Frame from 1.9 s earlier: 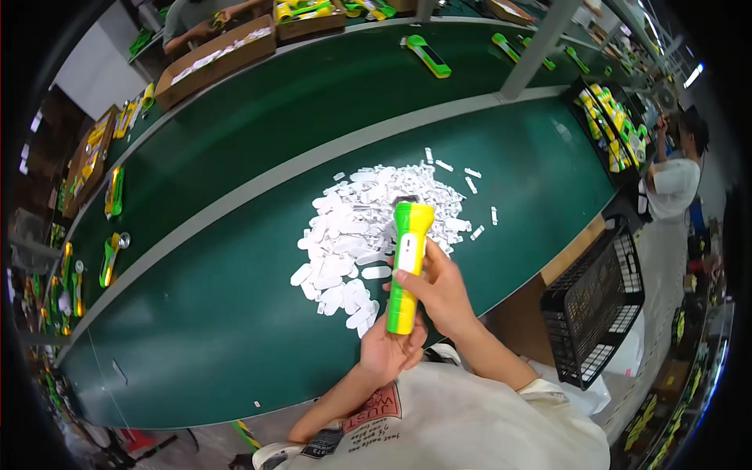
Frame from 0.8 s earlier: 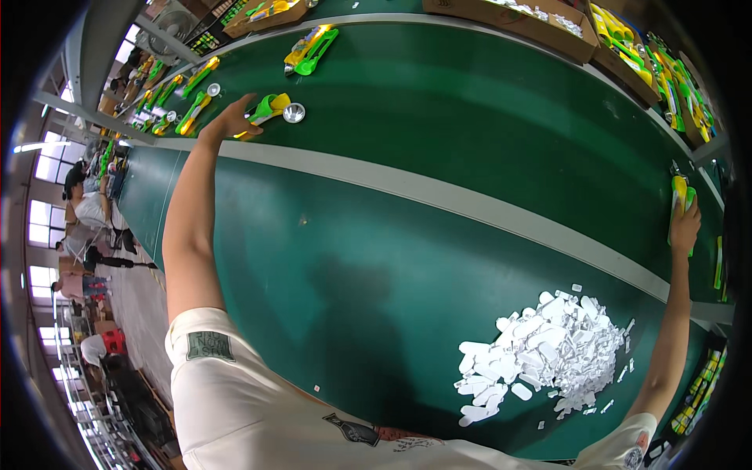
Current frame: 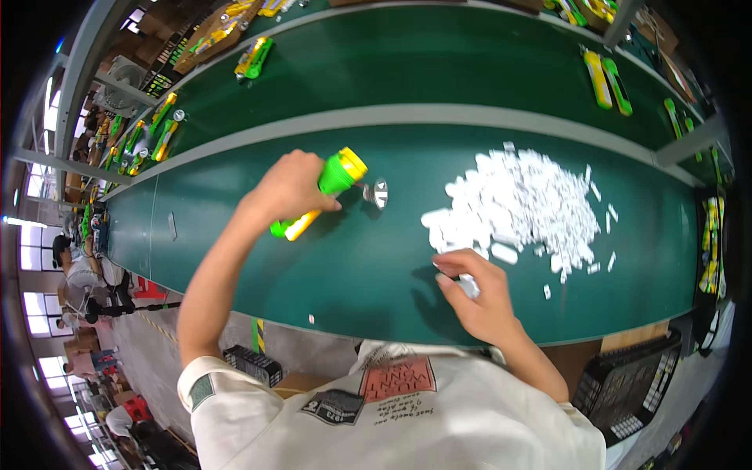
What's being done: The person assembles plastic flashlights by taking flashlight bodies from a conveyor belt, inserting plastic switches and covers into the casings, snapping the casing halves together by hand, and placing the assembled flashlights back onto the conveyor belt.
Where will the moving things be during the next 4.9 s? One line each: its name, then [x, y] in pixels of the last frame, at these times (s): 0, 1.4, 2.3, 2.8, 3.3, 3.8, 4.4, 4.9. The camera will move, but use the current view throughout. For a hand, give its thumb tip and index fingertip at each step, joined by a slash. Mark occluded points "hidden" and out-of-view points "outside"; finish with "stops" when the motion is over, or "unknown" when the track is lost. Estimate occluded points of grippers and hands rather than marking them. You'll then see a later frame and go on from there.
green and yellow flashlight: [320, 193] [396, 305] [410, 317] [436, 323] [476, 333] [533, 340] [561, 338] [562, 338]
white charging port cover: [468, 286] hidden [397, 279] [419, 278] [448, 287] hidden hidden hidden
left hand: [333, 207]/[313, 185] [396, 277]/[358, 264] [394, 297]/[381, 270] [410, 296]/[393, 270] [433, 297]/[418, 269] [489, 324]/[500, 303] [465, 268]/[454, 254] [451, 245]/[445, 241]
right hand: [444, 280]/[442, 260] [397, 214]/[400, 201] [401, 282]/[393, 277] [423, 288]/[412, 280] [447, 296]/[427, 285] [501, 326]/[508, 302] [537, 335]/[532, 316] [540, 331]/[528, 314]

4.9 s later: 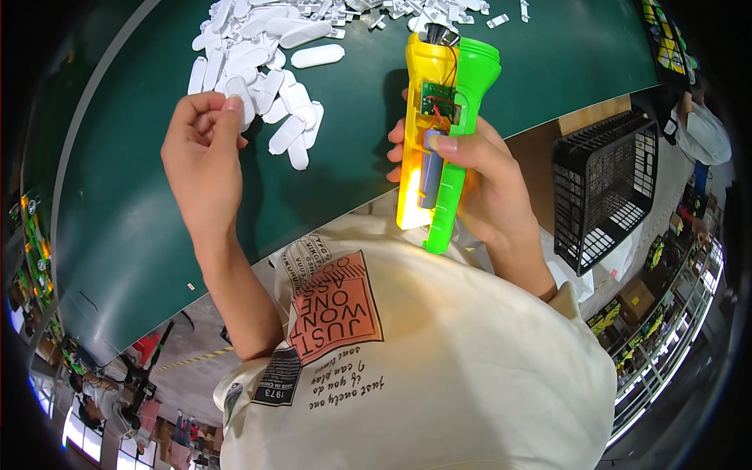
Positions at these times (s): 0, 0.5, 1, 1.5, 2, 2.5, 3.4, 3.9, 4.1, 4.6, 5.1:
green and yellow flashlight: [443, 141] [438, 145] [433, 149] [468, 133] [520, 129] [538, 140] [539, 132] [520, 128] [509, 123] [494, 127] [488, 127]
plain white oval cover: [239, 100] [332, 132] [338, 131] [186, 160] stops
small white plastic clip: hidden hidden hidden hidden hidden hidden [501, 24] [433, 114] [431, 171] [443, 192] [438, 184]
left hand: [237, 100]/[232, 101] [321, 123]/[344, 112] [332, 121]/[351, 96] [203, 158]/[179, 144] [244, 106]/[239, 96] [380, 20]/[376, 19] [497, 26]/[492, 16] [416, 119]/[418, 121] [406, 153]/[422, 149] [417, 186]/[423, 178] [421, 184]/[418, 178]

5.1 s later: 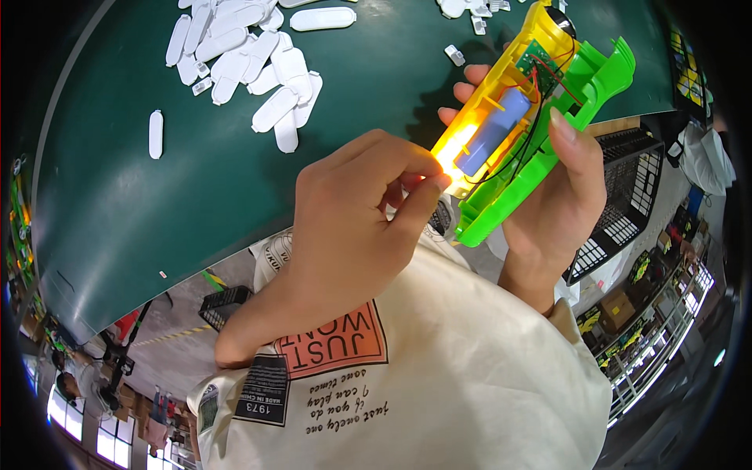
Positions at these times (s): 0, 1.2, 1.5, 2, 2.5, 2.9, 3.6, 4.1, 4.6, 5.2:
green and yellow flashlight: [519, 127] [501, 111] [487, 112] [438, 124] [433, 124] [444, 125] [439, 135] [435, 132] [433, 132] [426, 131]
plain white oval cover: [156, 134] [158, 132] [155, 134] [367, 102] [368, 108] [369, 113] [355, 97] [381, 101] [391, 95] [388, 94]
left hand: [430, 182]/[428, 175] [167, 118]/[145, 116] [162, 128]/[151, 130] [354, 97]/[359, 83] [361, 100]/[363, 80] [342, 117]/[367, 93] [342, 111]/[342, 85] [374, 116]/[367, 84] [385, 109]/[366, 80] [391, 119]/[357, 67]
right hand: [561, 109]/[488, 63] [532, 107]/[470, 62] [490, 112]/[457, 61] [435, 137]/[404, 84] [420, 153]/[385, 88] [422, 148]/[398, 87] [417, 143]/[401, 84] [417, 143]/[397, 92] [417, 141]/[398, 96] [401, 138]/[388, 76]

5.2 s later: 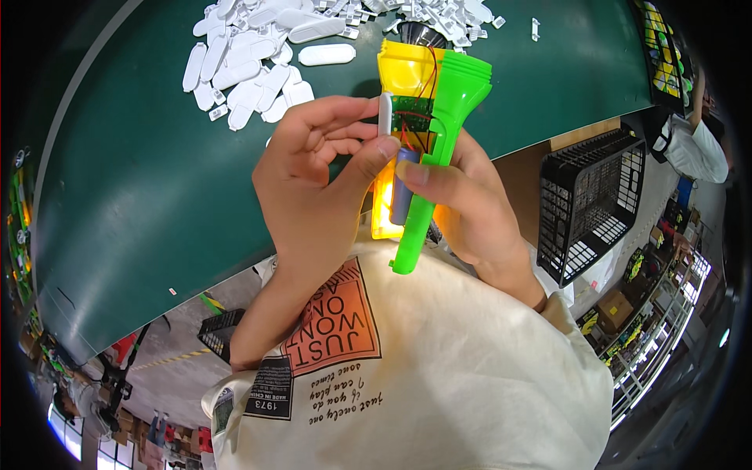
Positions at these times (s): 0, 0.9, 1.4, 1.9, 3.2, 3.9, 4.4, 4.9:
green and yellow flashlight: [418, 153] [419, 153] [416, 152] [420, 157] [365, 107] [364, 99] [361, 101] [356, 102]
white charging port cover: hidden hidden hidden hidden [401, 93] [388, 96] [382, 103] [374, 103]
plain white oval cover: [385, 122] [380, 120] [379, 120] [387, 138] hidden hidden hidden hidden
left hand: [388, 144]/[359, 100] [379, 140]/[377, 116] [374, 134]/[356, 120] [365, 122]/[383, 122] [367, 129]/[340, 31] [375, 125]/[327, 28] [371, 131]/[331, 33] [371, 138]/[332, 38]
right hand: [400, 160]/[385, 107] [400, 186]/[389, 115] [399, 182]/[385, 118] [428, 165]/[378, 135] [409, 97]/[369, 68] [396, 108]/[358, 89] [397, 111]/[363, 78] [383, 110]/[355, 92]

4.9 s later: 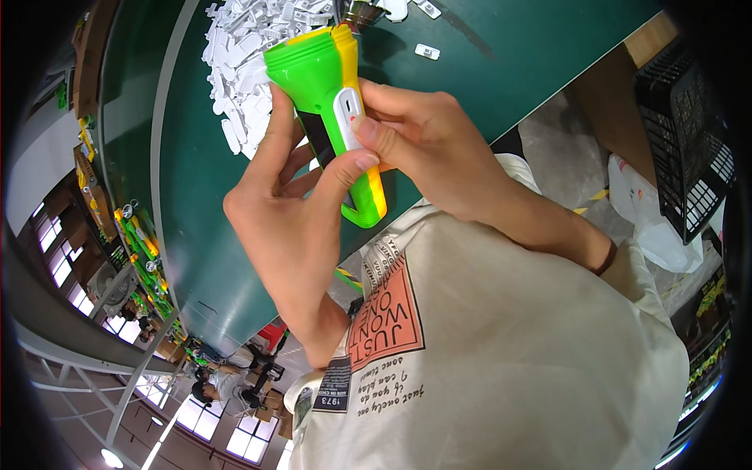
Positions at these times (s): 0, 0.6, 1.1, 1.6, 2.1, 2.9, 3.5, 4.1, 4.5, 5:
green and yellow flashlight: [333, 127] [371, 115] [463, 111] [437, 132] [444, 174] [411, 126] [498, 86] [482, 97] [468, 114] [457, 128]
plain white oval cover: hidden hidden [468, 93] [439, 130] [442, 198] [435, 139] [477, 120] [518, 102] [505, 119] [494, 134]
small white switch button: hidden hidden hidden hidden hidden hidden hidden [418, 67] [454, 102] [441, 114]
left hand: [363, 150]/[283, 88] [332, 131]/[299, 83] [474, 225]/[428, 204] [482, 262]/[456, 198] [480, 263]/[472, 195] [439, 189]/[371, 146] [341, 38]/[328, 37] [414, 76]/[394, 49] [431, 92]/[437, 79] [427, 106]/[383, 75]
right hand: [353, 125]/[335, 114] [368, 102]/[353, 99] [535, 6]/[389, 26] [462, 45]/[367, 86] [460, 152]/[342, 121] [378, 75]/[374, 64] [502, 31]/[443, 13] [483, 33]/[417, 38] [460, 50]/[399, 62] [436, 72]/[407, 103]

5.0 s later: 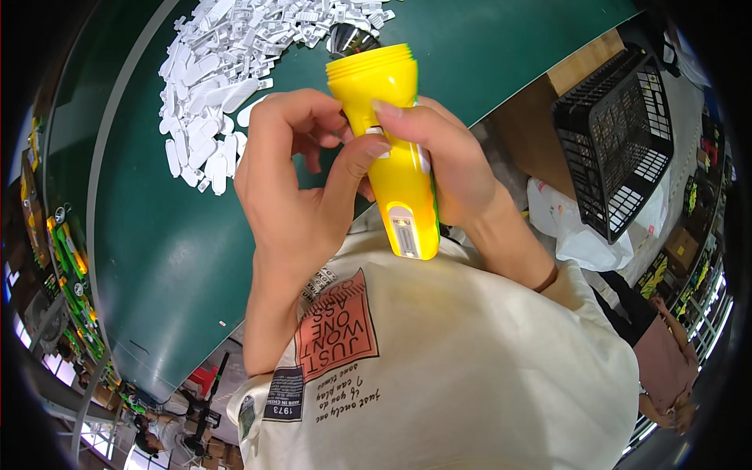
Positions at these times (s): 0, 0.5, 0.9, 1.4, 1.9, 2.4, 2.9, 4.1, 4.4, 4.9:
green and yellow flashlight: [391, 150] [380, 164] [376, 167] [338, 200] [321, 212] [366, 144] [360, 114] [367, 128] [366, 134] [362, 141]
white charging port cover: hidden hidden hidden [319, 211] [289, 208] [355, 123] [363, 99] [417, 111] [411, 105] [417, 128]
plain white oval cover: [423, 155] [407, 168] [410, 169] hidden hidden hidden hidden hidden hidden hidden
small white switch button: [377, 140] [365, 155] [363, 158] [342, 175] hidden hidden hidden hidden hidden hidden
left hand: [365, 133]/[332, 103] [349, 139]/[336, 156] [335, 143]/[315, 155] [277, 158]/[325, 164] [317, 189]/[312, 157] [351, 241]/[349, 196] [404, 217]/[354, 223] [350, 235]/[380, 194] [336, 237]/[379, 200] [338, 250]/[372, 205]
right hand: [379, 102]/[349, 129] [359, 130]/[345, 156] [357, 131]/[337, 162] [318, 161]/[300, 169] [305, 192]/[287, 178] [399, 68]/[298, 88] [317, 158]/[320, 96] [343, 214]/[293, 108] [342, 188]/[293, 85] [341, 222]/[295, 111]

